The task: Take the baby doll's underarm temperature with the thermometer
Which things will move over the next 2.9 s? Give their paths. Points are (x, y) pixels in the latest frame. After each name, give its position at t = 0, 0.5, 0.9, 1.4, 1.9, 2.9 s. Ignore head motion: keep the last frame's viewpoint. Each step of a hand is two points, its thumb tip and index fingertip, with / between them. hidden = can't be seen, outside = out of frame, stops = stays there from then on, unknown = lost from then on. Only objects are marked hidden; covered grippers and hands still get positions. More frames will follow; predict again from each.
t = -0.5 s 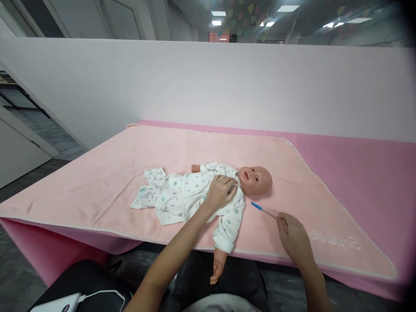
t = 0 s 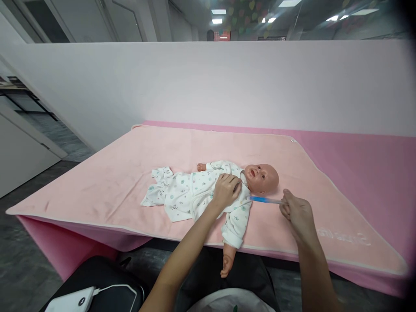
thermometer with blue cap: (269, 201) (255, 214) (263, 206) (275, 205) stops
left hand: (240, 184)/(242, 183) (239, 186)/(242, 183) (238, 185)/(242, 183) (238, 184)/(241, 182) (235, 183)/(237, 185) (231, 186)/(234, 183)
right hand: (285, 190)/(294, 212) (269, 198)/(282, 219) (280, 195)/(287, 215) (289, 207)/(289, 213) (240, 181)/(238, 183) (240, 181)/(241, 175)

